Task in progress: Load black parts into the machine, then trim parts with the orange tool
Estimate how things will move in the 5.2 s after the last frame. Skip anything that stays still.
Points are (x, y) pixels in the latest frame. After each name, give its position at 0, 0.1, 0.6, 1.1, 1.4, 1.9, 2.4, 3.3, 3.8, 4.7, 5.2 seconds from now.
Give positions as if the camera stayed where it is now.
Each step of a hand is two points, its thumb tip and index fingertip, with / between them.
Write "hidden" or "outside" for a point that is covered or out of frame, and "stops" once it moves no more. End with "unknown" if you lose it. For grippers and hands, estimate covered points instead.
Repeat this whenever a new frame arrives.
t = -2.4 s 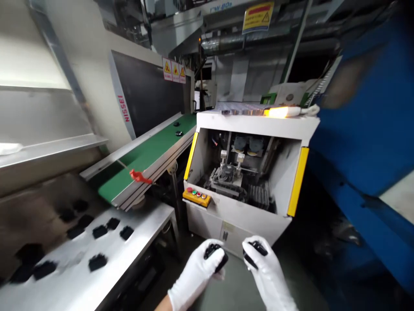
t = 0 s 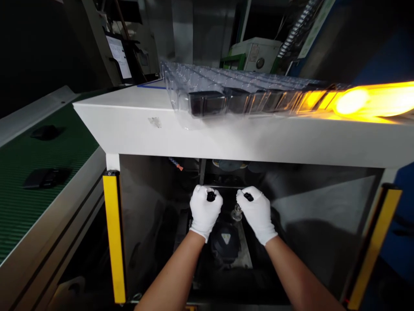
left hand: (213, 191)/(214, 194) (214, 191)/(214, 195) (219, 196)/(217, 187) (217, 195)/(218, 196) (221, 196)/(220, 194) (192, 225)/(195, 214) (182, 260)/(188, 251) outside outside outside unknown
right hand: (238, 190)/(240, 198) (239, 190)/(241, 198) (241, 194)/(243, 199) (242, 193)/(244, 199) (241, 194)/(244, 200) (221, 203)/(222, 186) (189, 202)/(199, 202) (247, 192)/(247, 180) (231, 192)/(235, 184) unknown

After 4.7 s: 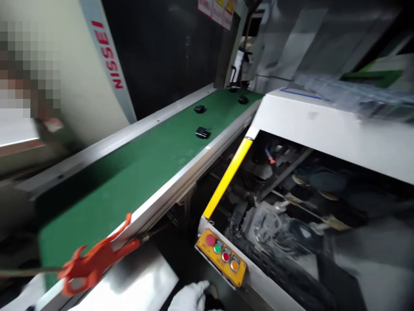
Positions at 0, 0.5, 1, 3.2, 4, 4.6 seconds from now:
black plastic part: hidden outside outside outside (114, 302) outside
black plastic part: hidden outside outside (44, 302) (51, 302) (51, 302)
black plastic part: hidden outside outside (65, 294) (74, 292) (74, 292)
left hand: (209, 304)/(215, 285) outside unknown

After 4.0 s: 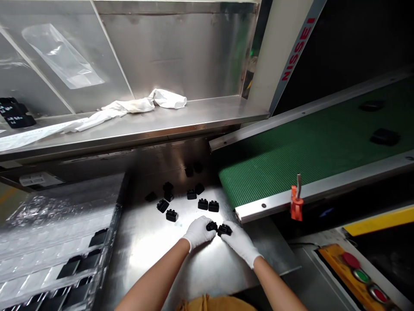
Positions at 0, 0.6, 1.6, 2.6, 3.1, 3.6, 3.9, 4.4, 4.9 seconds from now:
black plastic part: hidden (210, 249) (207, 257) (200, 260) (188, 282) outside outside outside outside
black plastic part: (224, 230) (231, 242) (233, 257) (232, 246) stops
orange air gun with metal nozzle: (296, 205) (296, 205) (296, 205) (296, 205) (302, 205) outside outside outside outside
right hand: (224, 237)/(221, 226) (227, 243)/(224, 243) (226, 267)/(226, 242) unknown

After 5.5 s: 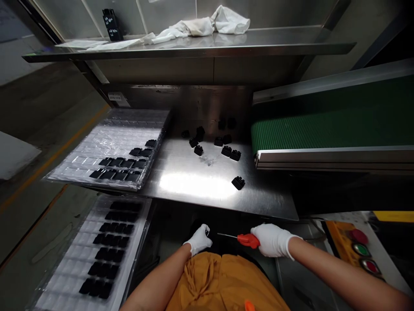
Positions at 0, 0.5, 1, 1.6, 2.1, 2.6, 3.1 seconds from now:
black plastic part: (208, 233) (211, 234) (207, 229) (195, 225) (198, 223) (197, 222) (191, 210)
orange air gun with metal nozzle: (248, 240) (247, 238) (246, 231) (244, 238) (242, 238) (245, 231) (262, 236)
left hand: (214, 244)/(211, 233) (212, 246)/(214, 232) (204, 239)/(210, 227) (199, 220)/(196, 216) (196, 213)/(198, 214) (200, 214)/(200, 212) (192, 200)/(192, 198)
right hand: (265, 250)/(257, 245) (263, 250)/(255, 244) (261, 243)/(254, 240) (256, 246)/(251, 243) (248, 248)/(248, 243) (255, 239)/(250, 237) (269, 242)/(257, 239)

